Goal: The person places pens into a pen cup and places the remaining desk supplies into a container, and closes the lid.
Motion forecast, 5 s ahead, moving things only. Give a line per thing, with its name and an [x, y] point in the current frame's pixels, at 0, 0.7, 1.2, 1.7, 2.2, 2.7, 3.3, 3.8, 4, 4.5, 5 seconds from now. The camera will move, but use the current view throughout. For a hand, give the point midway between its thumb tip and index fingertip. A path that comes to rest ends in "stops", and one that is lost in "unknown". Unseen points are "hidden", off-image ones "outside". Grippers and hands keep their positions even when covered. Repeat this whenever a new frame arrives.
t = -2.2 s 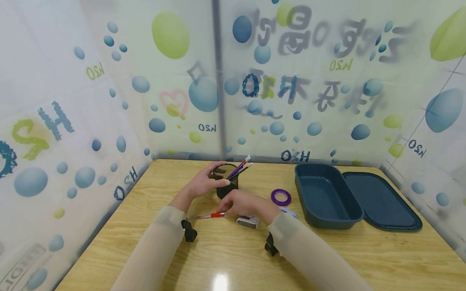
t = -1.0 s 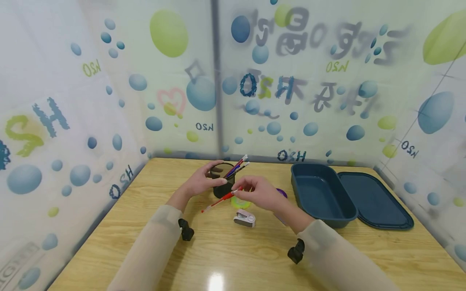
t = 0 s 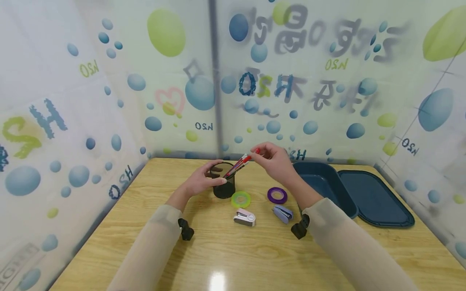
red pen: [242, 163] [230, 173] stops
left hand: [220, 170] [220, 170] [220, 170] [220, 169] [210, 167] [214, 178] [251, 201] [268, 204] [273, 204] [278, 210] [280, 212]
right hand: [247, 154] [242, 158] [249, 163] [264, 169] [282, 177] [294, 192] [318, 201] [346, 199] [348, 202] stops

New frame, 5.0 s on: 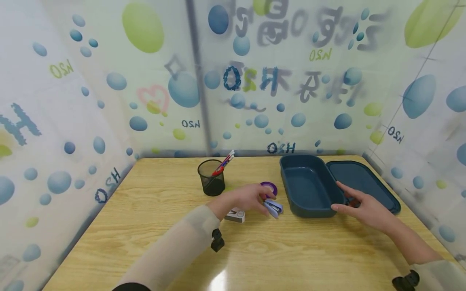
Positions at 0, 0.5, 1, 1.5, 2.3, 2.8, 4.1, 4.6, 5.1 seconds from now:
light blue stapler: [273, 208] [273, 207] [273, 207] [273, 206] [287, 185] [300, 185] [305, 198] stops
left hand: [269, 207] [270, 208] [270, 208] [269, 207] [285, 189] [298, 187] [296, 190] [260, 199] [234, 207]

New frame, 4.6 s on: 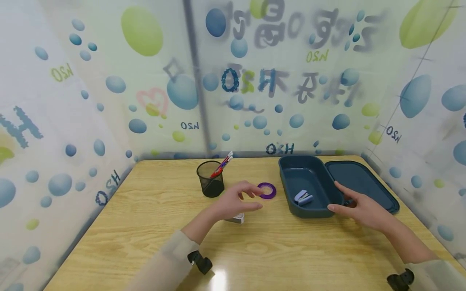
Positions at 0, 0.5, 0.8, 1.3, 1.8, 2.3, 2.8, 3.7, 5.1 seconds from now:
white stapler: [236, 218] [236, 218] [236, 218] [235, 216] [235, 216] [241, 210] [261, 195] [299, 177] [299, 185]
left hand: [259, 200] [233, 208] [227, 215] [229, 219] [230, 220] [236, 212] [256, 197] [294, 180] [282, 179]

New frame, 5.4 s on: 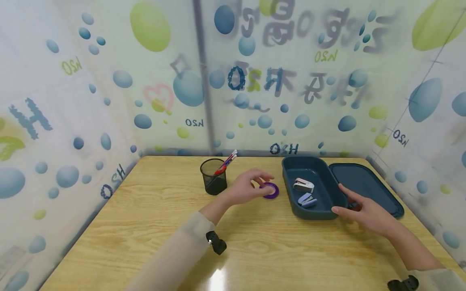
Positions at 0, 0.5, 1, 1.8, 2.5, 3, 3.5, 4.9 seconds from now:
green tape roll: [233, 194] [233, 194] [234, 198] [244, 208] [245, 210] [245, 210] [248, 208] [299, 178]
left hand: [268, 185] [239, 194] [235, 202] [243, 211] [244, 210] [243, 211] [247, 208] [297, 178]

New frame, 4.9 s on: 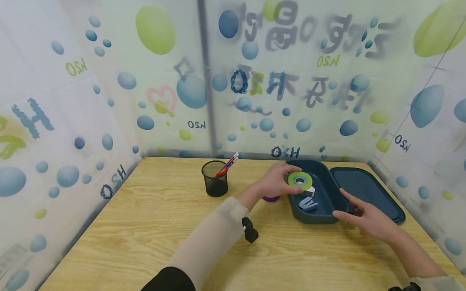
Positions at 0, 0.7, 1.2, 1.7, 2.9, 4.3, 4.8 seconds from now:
green tape roll: [300, 181] [302, 171] [303, 170] [296, 178] stops
left hand: [298, 181] [302, 172] [303, 171] [302, 169] [269, 185] [267, 194] [267, 195]

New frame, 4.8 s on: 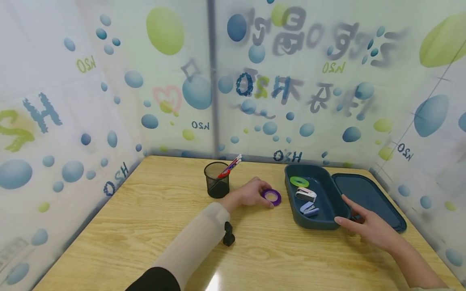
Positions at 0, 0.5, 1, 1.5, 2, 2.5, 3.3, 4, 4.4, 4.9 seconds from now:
purple tape roll: [271, 197] [272, 188] [283, 179] [298, 176] [303, 176] [307, 176] [306, 184] stops
left hand: [269, 197] [270, 189] [282, 179] [295, 177] [302, 176] [305, 175] [292, 177] [293, 201] stops

